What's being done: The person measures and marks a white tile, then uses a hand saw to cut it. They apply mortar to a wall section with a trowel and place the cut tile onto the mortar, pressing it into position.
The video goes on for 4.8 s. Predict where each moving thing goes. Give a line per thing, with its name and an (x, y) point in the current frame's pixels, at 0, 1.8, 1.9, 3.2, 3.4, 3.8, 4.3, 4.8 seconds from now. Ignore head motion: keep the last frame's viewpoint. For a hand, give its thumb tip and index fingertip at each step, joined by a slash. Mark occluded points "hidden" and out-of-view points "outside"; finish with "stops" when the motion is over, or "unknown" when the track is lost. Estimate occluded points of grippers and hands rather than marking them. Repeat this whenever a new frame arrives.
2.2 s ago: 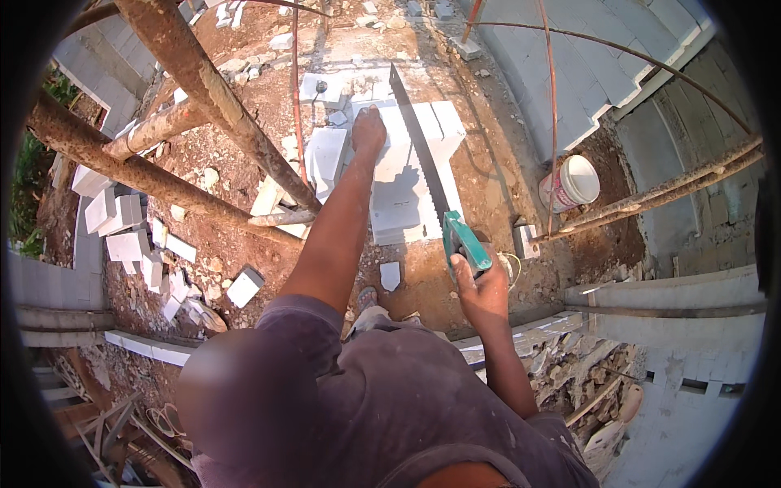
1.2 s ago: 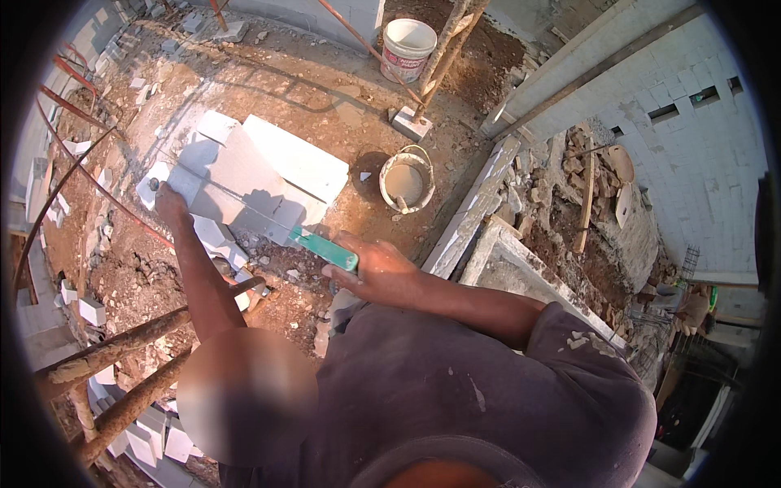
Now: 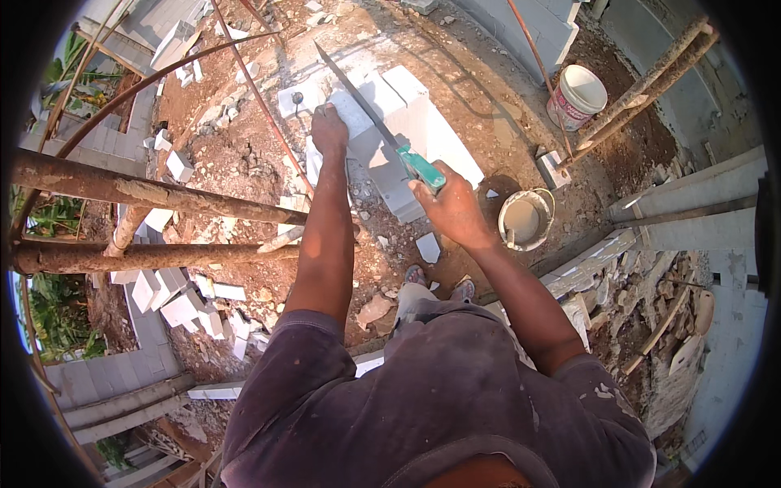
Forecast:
hand saw with teal handle: (381, 124) (439, 183) (439, 175) (426, 171) (381, 113) (393, 125) (378, 125) (407, 103)
left hand: (329, 103)/(326, 107) (341, 98)/(335, 106) (341, 100)/(335, 106) (336, 102)/(333, 107) (345, 100)/(340, 107) (346, 105)/(341, 108) (340, 107)/(336, 115) (340, 105)/(335, 112)
right hand: (421, 189)/(429, 176) (497, 266)/(507, 249) (485, 245)/(495, 231) (480, 241)/(487, 229) (428, 159)/(439, 156) (452, 180)/(460, 177) (433, 186)/(441, 167) (474, 174)/(479, 165)

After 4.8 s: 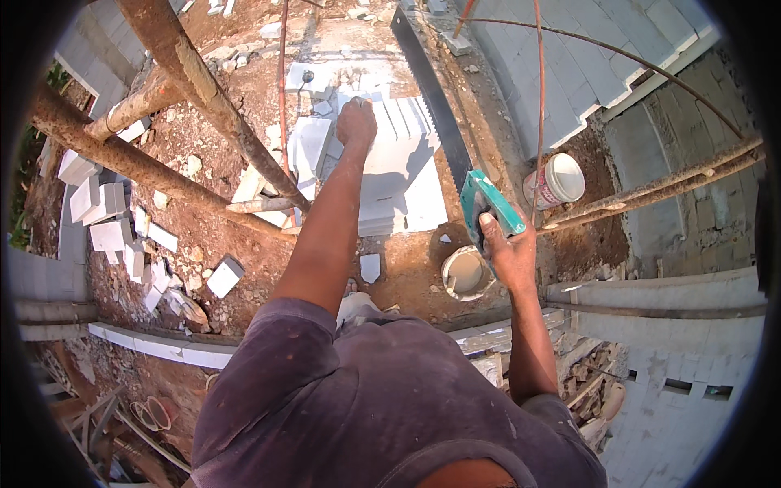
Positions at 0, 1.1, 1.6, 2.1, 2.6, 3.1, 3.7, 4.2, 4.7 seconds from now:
hand saw with teal handle: (449, 132) (429, 132) (432, 131) (429, 125) (439, 142) (432, 167) (426, 128) (438, 144) (499, 138)
left hand: (368, 102)/(359, 106) (380, 100)/(370, 105) (382, 101)/(372, 105) (386, 100)/(375, 104) (365, 95)/(356, 98) (370, 102)/(361, 104) (375, 105)/(365, 108) (371, 105)/(359, 109) (402, 115)/(385, 83)
right hand: (481, 216)/(484, 210) (464, 198)/(471, 202) (466, 188)/(470, 194) (458, 184)/(466, 187) (458, 187)/(463, 187) (465, 222)/(467, 215) (449, 195)/(458, 187) (471, 178)/(467, 184) (515, 210)/(517, 204)

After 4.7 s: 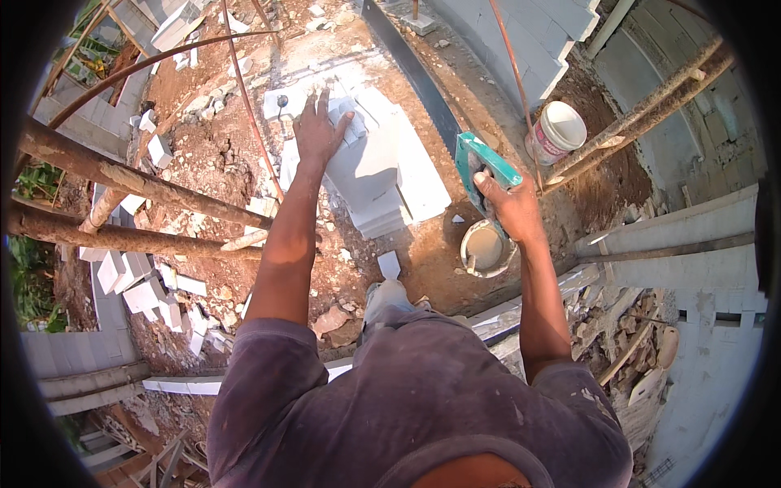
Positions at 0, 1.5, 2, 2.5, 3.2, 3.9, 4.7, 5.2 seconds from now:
hand saw with teal handle: (437, 110) (388, 155) (458, 160) (456, 215) (375, 156) (448, 153) stops
large white block with sawn end: (356, 149) (346, 144) (351, 144) (366, 142) (354, 131) (366, 129) (341, 154) (344, 162)
mortar trowel with wooden handle: (472, 259) hidden hidden hidden hidden hidden (475, 235) (479, 253)
left hand: (350, 118)/(326, 93) (314, 127)/(307, 122) (317, 66)/(269, 62) (335, 181)/(298, 139) (354, 162)/(313, 125) (341, 129)/(301, 110) (294, 172)/(265, 157) (289, 186)/(274, 180)
right hand: (476, 180)/(481, 173) (456, 215)/(462, 197) (492, 215)/(499, 214) (458, 214)/(469, 225) (440, 227)/(436, 202) (464, 194)/(468, 194) (462, 239)/(470, 238) (478, 265)/(480, 276)

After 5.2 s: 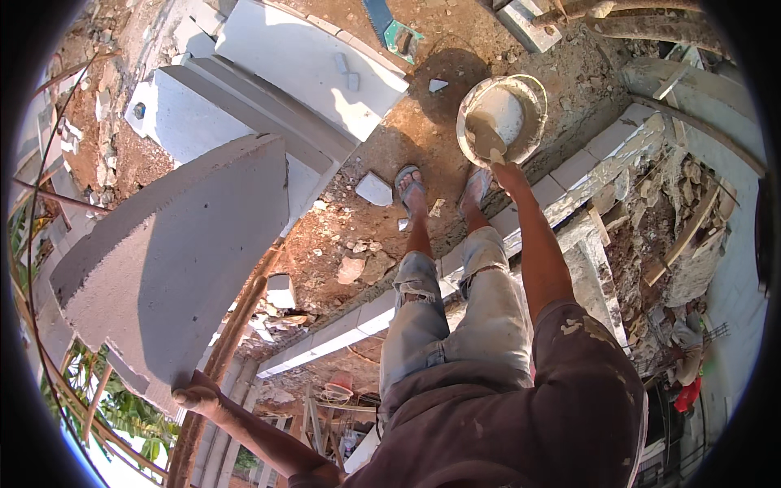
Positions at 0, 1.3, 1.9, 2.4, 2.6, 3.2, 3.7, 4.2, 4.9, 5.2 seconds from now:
large white block with sawn end: (177, 262) (140, 286) (138, 288) (158, 268) (159, 252) (158, 247) (161, 241) (150, 243) (153, 256) (146, 265)
mortar trowel with wooden handle: (487, 138) (184, 26) outside (234, 127) (241, 145) (198, 134) (189, 137) (203, 214) (483, 113) (511, 129)
left hand: (175, 395)/(163, 362) (193, 349)/(137, 328) (192, 353)/(134, 331) (207, 330)/(151, 313) (216, 319)/(160, 306) (217, 317)/(164, 303) (223, 313)/(167, 297) (227, 309)/(166, 301) (188, 296)/(157, 321) (166, 299)/(163, 321)

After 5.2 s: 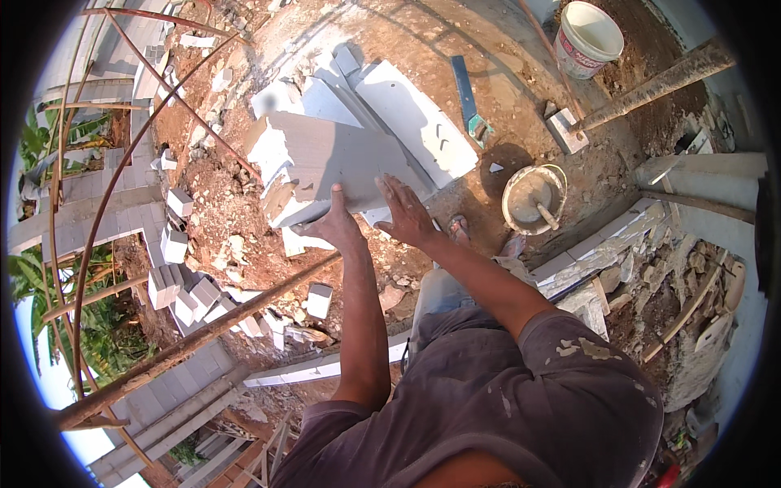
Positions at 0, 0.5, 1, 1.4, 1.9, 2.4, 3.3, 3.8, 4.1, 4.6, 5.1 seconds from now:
large white block with sawn end: (330, 165) (321, 171) (344, 164) (511, 174) (632, 302) (640, 260) (647, 235) (647, 235) (648, 237) (647, 237) (641, 241)
left hand: (337, 185)/(294, 212) (283, 215)/(289, 207) (306, 157)/(322, 144) (459, 187)/(487, 191) (528, 204)/(519, 204) (460, 204)/(448, 202) (491, 219)/(474, 216) (525, 219)/(514, 218) (554, 226)/(545, 228) (551, 232)/(541, 232) (615, 252)/(611, 233)
right hand: (379, 227)/(382, 180) (356, 203)/(361, 178) (378, 198)/(382, 146) (526, 253)/(552, 188) (622, 312)/(653, 309) (634, 259)/(657, 262) (642, 232)/(662, 238) (643, 229)/(662, 236) (643, 226)/(662, 235) (644, 224)/(663, 235) (658, 242)/(657, 253)

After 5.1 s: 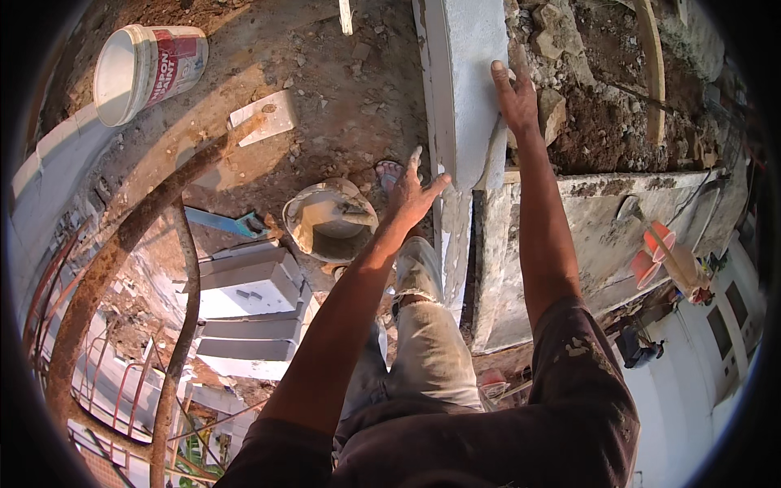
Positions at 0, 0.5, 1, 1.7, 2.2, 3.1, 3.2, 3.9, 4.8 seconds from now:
large white block with sawn end: (470, 85) (478, 80) (467, 64) (467, 68) (469, 73) (469, 73) (469, 73) (470, 45) (473, 73)
left hand: (446, 179)/(417, 151) (470, 174)/(441, 134) (469, 172)/(441, 130) (472, 173)/(441, 133) (378, 267)/(361, 245) (384, 264)/(372, 237) (407, 234)/(390, 205) (473, 143)/(448, 136) (484, 147)/(456, 136)
right hand: (490, 62)/(519, 51) (486, 68)/(504, 63) (486, 36)/(516, 13) (441, 22)/outside (507, 178)/(531, 162) (556, 200)/(532, 166) (569, 169)/(544, 136) outside outside

